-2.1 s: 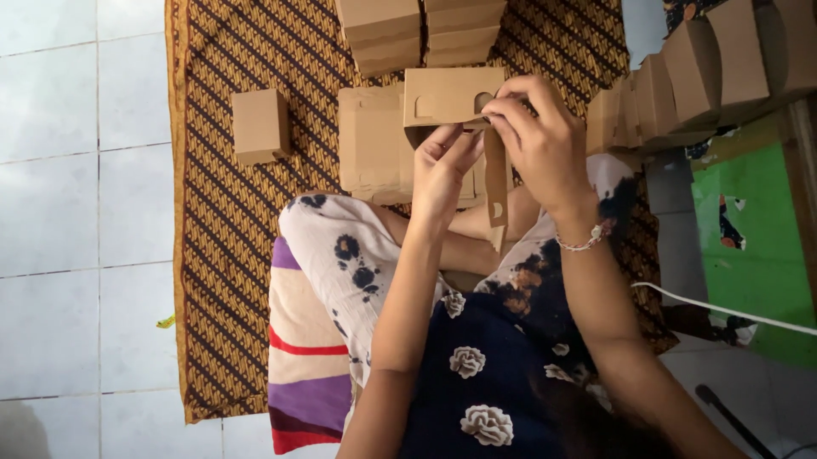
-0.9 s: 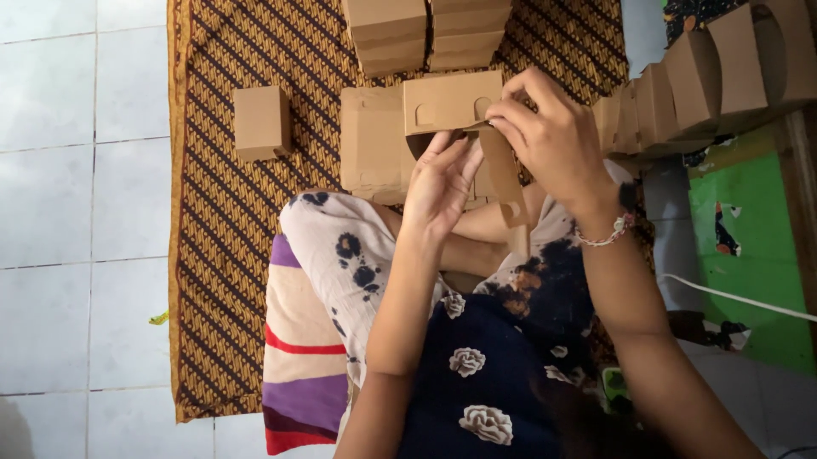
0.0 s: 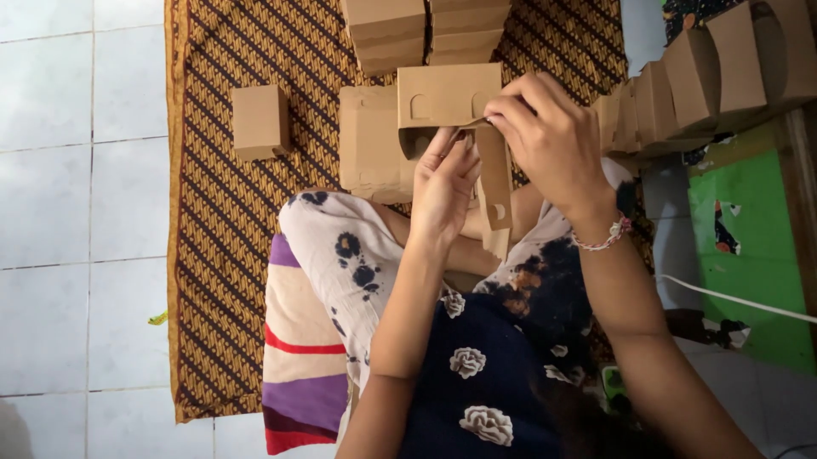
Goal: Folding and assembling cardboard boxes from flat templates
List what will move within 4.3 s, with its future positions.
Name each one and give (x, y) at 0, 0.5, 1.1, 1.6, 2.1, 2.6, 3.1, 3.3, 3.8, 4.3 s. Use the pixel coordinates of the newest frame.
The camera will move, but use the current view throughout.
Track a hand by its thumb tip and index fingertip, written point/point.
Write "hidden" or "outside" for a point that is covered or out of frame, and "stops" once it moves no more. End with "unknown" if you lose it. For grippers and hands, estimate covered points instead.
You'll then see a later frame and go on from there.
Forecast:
brown cardboard box with scalloped lid: (452, 110) (448, 105) (437, 107) (415, 109) (410, 107) (413, 105) (445, 132) (449, 116) (448, 115) (464, 97)
left hand: (462, 146)/(466, 120) (448, 134)/(455, 123) (445, 124)/(454, 122) (440, 111)/(418, 99) (434, 109)/(406, 96) (433, 102)/(423, 93) (435, 114)/(443, 109) (459, 126)/(453, 116) (493, 146)/(486, 150) (507, 130)/(516, 142)
right hand: (495, 109)/(495, 112) (493, 119)/(487, 117) (485, 142)/(481, 113) (467, 162)/(498, 135) (468, 164)/(495, 164) (485, 159)/(495, 163) (484, 126)/(489, 128) (489, 115)/(491, 117) (483, 111)/(499, 114) (506, 97)/(523, 106)

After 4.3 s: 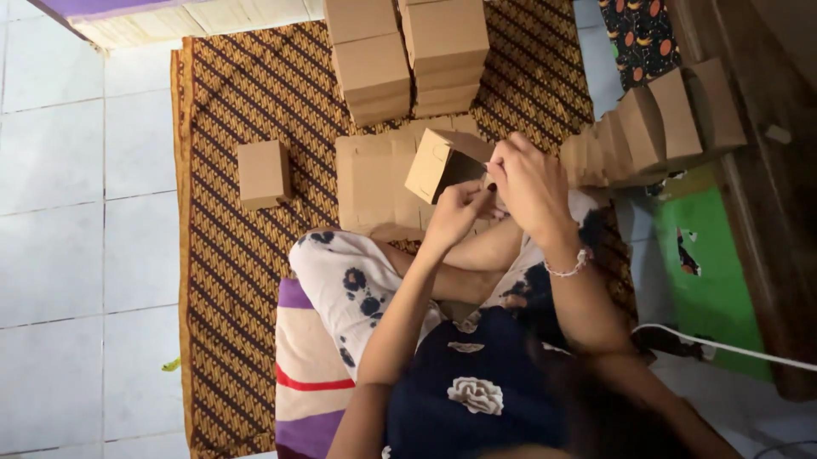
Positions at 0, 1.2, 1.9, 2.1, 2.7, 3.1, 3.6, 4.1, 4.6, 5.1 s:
brown cardboard box with scalloped lid: (452, 166) (409, 178) (406, 164) (405, 167) (401, 163) (400, 162) (400, 160) (401, 152) (414, 138) (440, 153)
left hand: (491, 192)/(500, 202) (459, 174)/(466, 172) (459, 156)/(467, 150) (458, 157)/(467, 146) (459, 156)/(466, 143) (461, 158)/(464, 154) (456, 152)/(460, 148) (454, 147)/(461, 150) (433, 135)/(434, 138) (370, 141)/(376, 136)
right hand: (489, 167)/(503, 175) (476, 162)/(483, 161) (469, 146)/(478, 148) (468, 141)/(478, 139) (469, 140)/(477, 139) (468, 145)/(475, 146) (472, 135)/(477, 130) (477, 140)/(476, 139) (508, 150)/(478, 132) (545, 128)/(555, 100)

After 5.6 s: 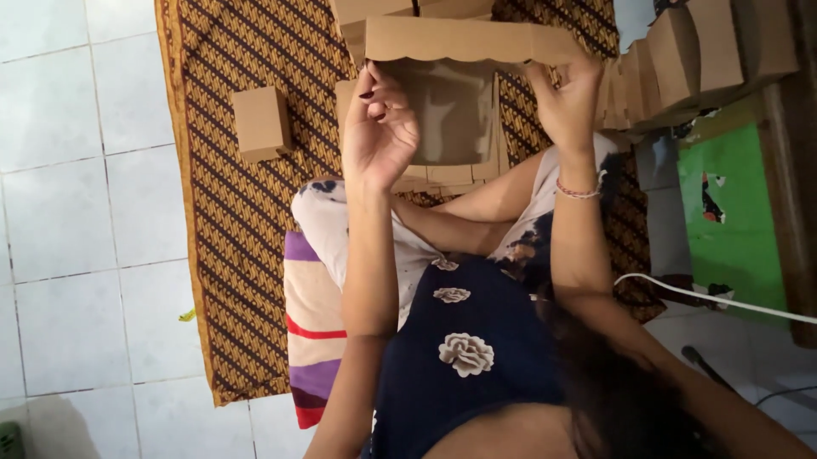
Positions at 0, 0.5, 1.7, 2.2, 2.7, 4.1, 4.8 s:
brown cardboard box with scalloped lid: (447, 92) (467, 106) (466, 121) (464, 125) (457, 114) (439, 111) (439, 111)
left hand: (361, 75)/(367, 66) (413, 81)/(427, 66) (439, 89)/(452, 95) (449, 97)/(451, 101) (443, 87)/(434, 70) (462, 107)/(457, 82) (466, 110)/(459, 87)
right hand: (522, 62)/(530, 37) (510, 69)/(512, 58) (492, 75)/(488, 66) (491, 74)/(490, 61) (493, 71)/(494, 58) (483, 83)/(491, 76) (483, 92)/(488, 81)

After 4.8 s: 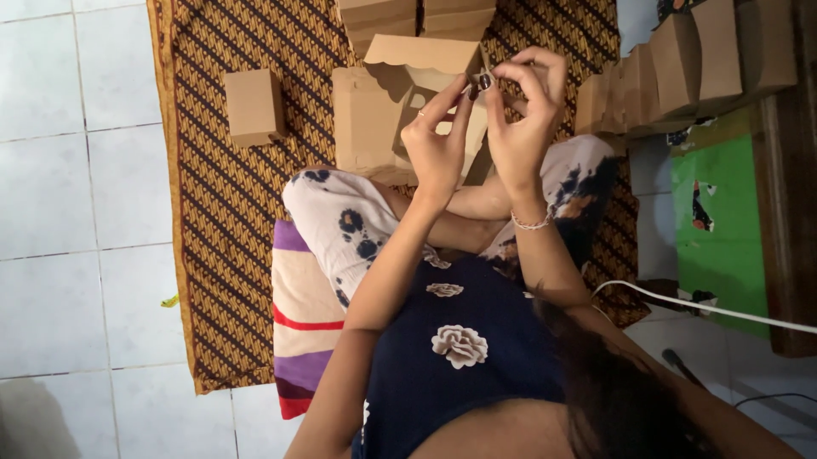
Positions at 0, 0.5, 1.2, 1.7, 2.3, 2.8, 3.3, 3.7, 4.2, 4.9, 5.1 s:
brown cardboard box with scalloped lid: (440, 102) (436, 98) (431, 100) (436, 99) (436, 98) (437, 105) (464, 101) (451, 94) (456, 99) (460, 101) (462, 101)
left hand: (468, 103)/(462, 78) (463, 102)/(454, 76) (462, 109)/(458, 80) (472, 112)/(464, 77) (475, 114)/(464, 75) (486, 118)/(483, 79) (363, 128)/(373, 111) (352, 167)/(368, 141) (334, 110)/(315, 70) (389, 84)/(389, 77) (389, 83)/(388, 85)
right hand: (487, 84)/(493, 73) (481, 91)/(483, 76) (482, 92)/(487, 80) (484, 85)/(487, 78) (484, 90)/(479, 77) (496, 80)/(500, 74) (551, 53)/(561, 44) (557, 62)/(570, 33) (559, 78)/(552, 39) (553, 91)/(543, 43) (557, 90)/(546, 43)

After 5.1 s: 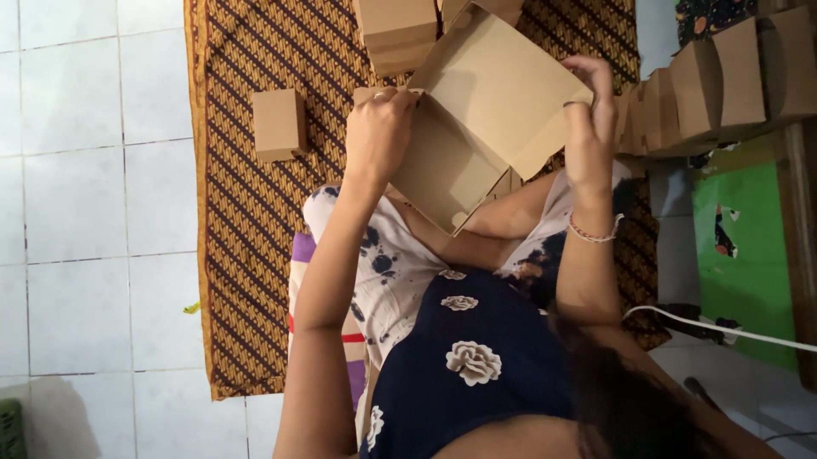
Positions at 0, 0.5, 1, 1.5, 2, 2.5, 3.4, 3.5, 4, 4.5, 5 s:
brown cardboard box with scalloped lid: (479, 117) (477, 110) (459, 115) (446, 113) (437, 113) (434, 113) (440, 114) (440, 114) (427, 121) (427, 126) (427, 128)
left hand: (408, 99)/(408, 100) (401, 89)/(398, 69) (338, 138)/(383, 105) (335, 152)/(368, 101) (335, 137)/(369, 86) (346, 126)/(380, 76) (360, 119)/(384, 105) (362, 118)/(384, 108) (377, 114)/(400, 105) (380, 114)/(402, 99) (377, 116)/(385, 88)
right hand: (572, 108)/(562, 64) (575, 96)/(570, 61) (566, 103)/(563, 78) (545, 109)/(543, 70) (528, 116)/(534, 72) (510, 143)/(521, 78) (514, 143)/(509, 77) (512, 143)/(509, 77) (495, 147)/(479, 96) (495, 164)/(472, 102) (496, 164)/(464, 103)

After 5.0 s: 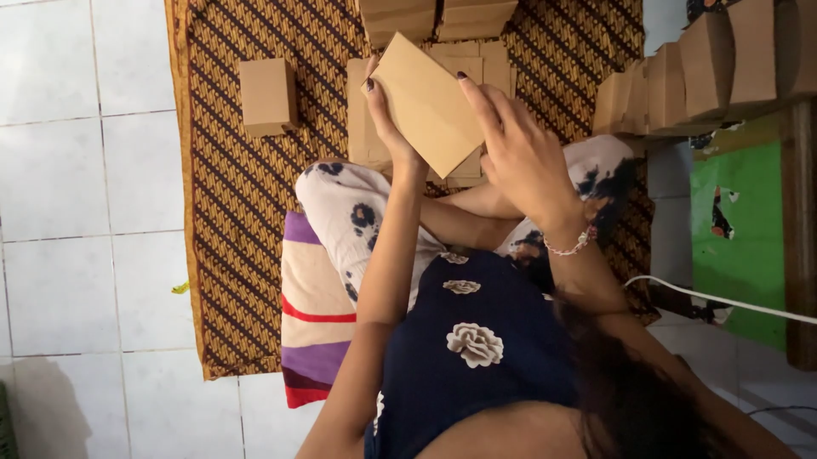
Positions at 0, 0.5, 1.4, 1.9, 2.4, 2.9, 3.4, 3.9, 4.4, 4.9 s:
brown cardboard box with scalloped lid: (428, 105) (419, 110) (433, 109) (435, 103) (435, 116) outside outside outside outside outside
left hand: (373, 90)/(382, 59) (358, 109)/(358, 72) (386, 117)/(362, 87) (396, 125)/(369, 96) (412, 151)/(379, 115) (343, 155)/(335, 146) (343, 151)/(341, 147) stops
right hand: (501, 144)/(469, 77) (460, 169)/(447, 92) (474, 149)/(450, 128) (475, 150)/(502, 105) (467, 141)/(459, 153) (403, 1)/(396, 6) outside outside outside outside

